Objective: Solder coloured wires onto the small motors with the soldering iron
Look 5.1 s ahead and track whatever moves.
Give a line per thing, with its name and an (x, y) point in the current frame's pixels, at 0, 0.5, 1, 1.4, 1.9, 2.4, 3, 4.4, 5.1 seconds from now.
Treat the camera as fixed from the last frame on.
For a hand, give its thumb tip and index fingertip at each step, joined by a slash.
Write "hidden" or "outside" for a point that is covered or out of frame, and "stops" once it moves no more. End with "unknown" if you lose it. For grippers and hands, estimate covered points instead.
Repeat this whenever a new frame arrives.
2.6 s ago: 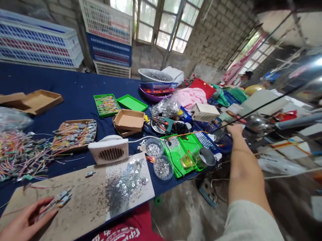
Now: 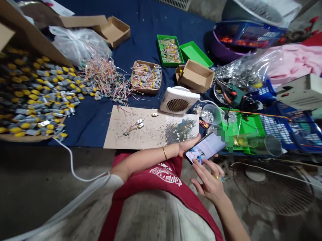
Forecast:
right hand: (191, 176)/(190, 164) (210, 164)/(221, 150) (202, 168)/(206, 155) (199, 174)/(202, 158) (192, 169)/(195, 155) (196, 163)/(202, 151) (211, 164)/(223, 154) (228, 154)/(228, 147) (227, 144)/(223, 140)

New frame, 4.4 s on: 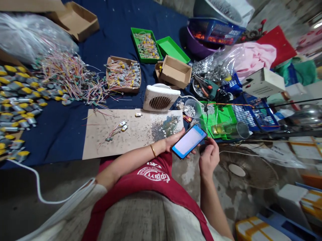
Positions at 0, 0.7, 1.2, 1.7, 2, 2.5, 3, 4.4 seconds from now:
black smartphone: (189, 142) (188, 141) (188, 141) (188, 141) (188, 141) (188, 142) (188, 142) (201, 129)
left hand: (185, 128)/(199, 143) (186, 128)/(200, 141) (184, 128)/(200, 142) (185, 128)/(201, 141) (186, 129)/(201, 141) (185, 128)/(201, 140) (186, 128)/(201, 141) (191, 129)/(201, 135)
right hand: (209, 144)/(208, 137) (207, 136)/(204, 131) (194, 142)/(206, 130) (199, 138)/(208, 128) (199, 137)/(208, 128) (199, 134)/(208, 125) (198, 132)/(204, 124) (208, 114)/(207, 117)

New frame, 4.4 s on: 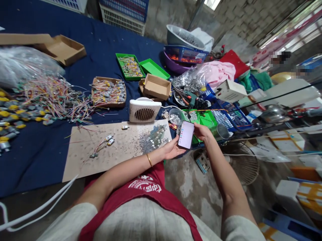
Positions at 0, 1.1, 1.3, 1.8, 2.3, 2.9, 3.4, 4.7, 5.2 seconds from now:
bunch of wired small motors: (104, 144) (104, 144) (107, 144) (110, 144) (112, 145) stops
left hand: (177, 136)/(187, 141) (119, 152)/(120, 151) (105, 147)/(103, 140) (112, 147)/(108, 137) (114, 144)/(115, 138) (116, 147)/(114, 139) stops
right hand: (190, 120)/(190, 123) (165, 143)/(166, 146) (145, 145)/(145, 142) (124, 130)/(122, 127) (127, 133)/(125, 131) (186, 136)/(190, 131) (185, 141)/(188, 139) (185, 134)/(188, 131) (187, 135)/(189, 131)

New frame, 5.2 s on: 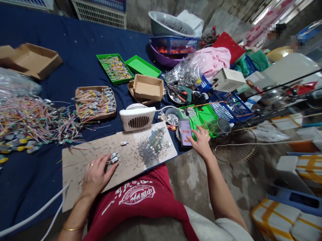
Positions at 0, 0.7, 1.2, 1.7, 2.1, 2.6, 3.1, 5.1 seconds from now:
right hand: (187, 136)/(189, 130) (183, 142)/(185, 136) (185, 141)/(186, 136) (180, 135)/(192, 124) (179, 135)/(191, 126) (179, 134)/(192, 126) (181, 134)/(192, 123) (177, 127)/(181, 113)

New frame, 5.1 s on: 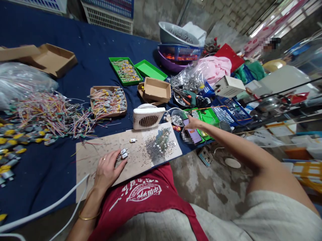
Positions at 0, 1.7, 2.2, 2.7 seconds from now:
green soldering gun: (192, 98) (192, 98) (192, 96) (207, 92)
right hand: (182, 128)/(186, 115) (183, 128)/(186, 116) (189, 98)/(192, 98) (207, 97)/(208, 98)

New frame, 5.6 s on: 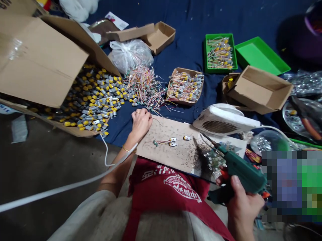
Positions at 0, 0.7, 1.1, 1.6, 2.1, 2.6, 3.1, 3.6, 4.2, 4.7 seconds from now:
green soldering gun: hidden (253, 180) (253, 184) (260, 191) (251, 184) (255, 186) (256, 187) (254, 188) (236, 167) (223, 160)
thin coloured wire lead: (156, 118) (189, 155) (189, 155) (189, 155) (191, 159) (190, 157) (190, 155) (186, 157) (195, 156) (199, 163)
left hand: (151, 118)/(152, 118) (171, 139)/(171, 137) (171, 143)/(175, 139) (188, 142)/(188, 140) (177, 159)/(180, 161) (177, 149)/(179, 148) (176, 152)/(179, 153) (173, 149)/(173, 145) (183, 154)/(182, 155) (189, 162)/(190, 160)

